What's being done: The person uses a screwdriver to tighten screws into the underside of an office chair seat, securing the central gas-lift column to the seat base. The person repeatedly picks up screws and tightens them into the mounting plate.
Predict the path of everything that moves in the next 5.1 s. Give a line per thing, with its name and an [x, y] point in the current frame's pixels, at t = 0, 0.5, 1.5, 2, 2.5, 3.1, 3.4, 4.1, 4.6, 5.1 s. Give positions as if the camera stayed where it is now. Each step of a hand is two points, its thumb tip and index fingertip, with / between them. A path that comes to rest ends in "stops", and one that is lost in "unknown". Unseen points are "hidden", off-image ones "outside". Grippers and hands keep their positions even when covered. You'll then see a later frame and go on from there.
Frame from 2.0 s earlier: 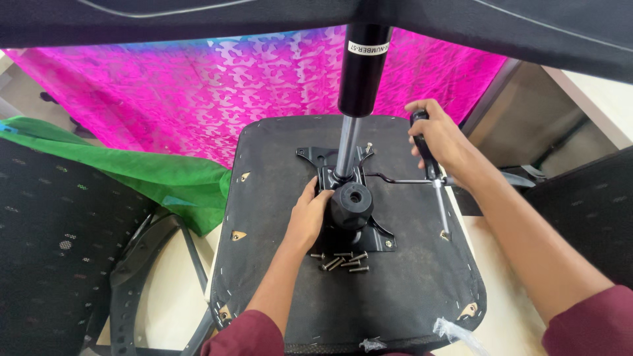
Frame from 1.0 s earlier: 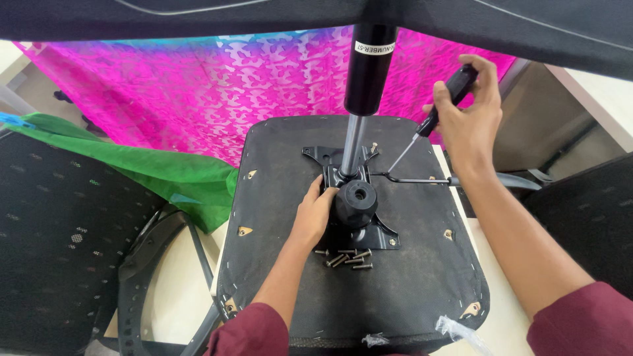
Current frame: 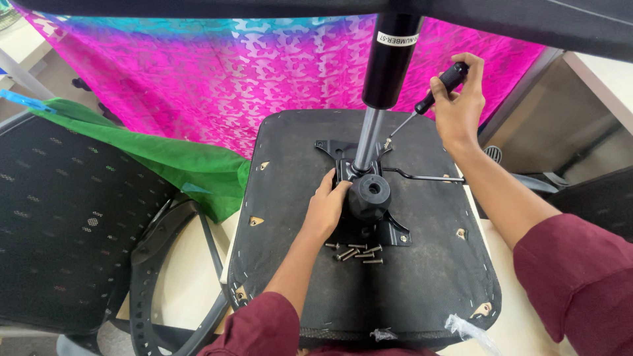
black-handled screwdriver: [427, 102] [428, 101] [431, 105] [412, 99] [412, 103] [411, 104] [411, 104] [412, 103] [411, 106] [411, 110]
right hand: [433, 81]/[455, 60] [436, 78]/[458, 60] [443, 80]/[459, 64] [430, 52]/[432, 36] [420, 71]/[427, 53] [425, 72]/[439, 42] [428, 70]/[432, 47] [430, 63]/[428, 41] [419, 76]/[426, 57] [419, 75]/[425, 67]

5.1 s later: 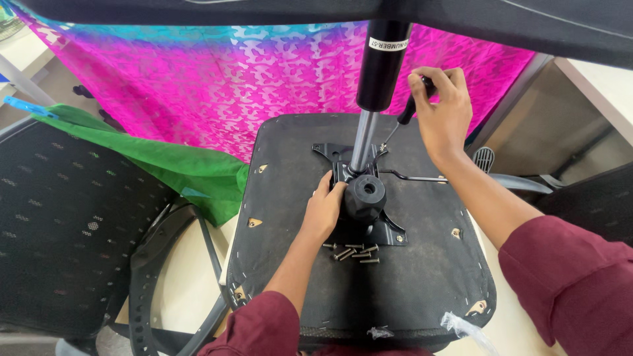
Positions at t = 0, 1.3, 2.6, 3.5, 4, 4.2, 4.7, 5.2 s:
right hand: [414, 81]/[419, 73] [420, 78]/[428, 49] [404, 89]/[409, 70] [413, 81]/[421, 44] [417, 83]/[420, 57] [417, 85]/[417, 64] [417, 81]/[418, 56] [411, 93]/[422, 77]

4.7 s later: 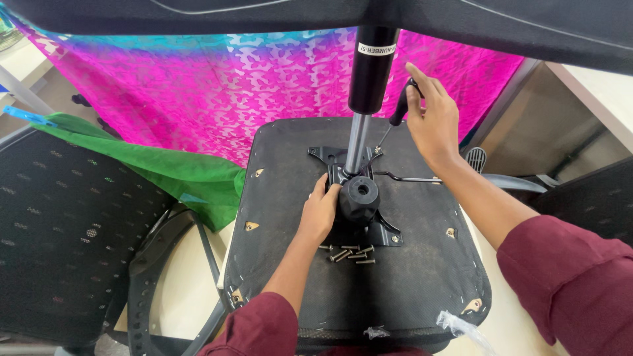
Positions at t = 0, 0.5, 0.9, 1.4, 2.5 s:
right hand: [407, 85]/[407, 60] [402, 96]/[413, 80] [405, 94]/[418, 76] [407, 93]/[411, 70] [406, 90]/[413, 67]

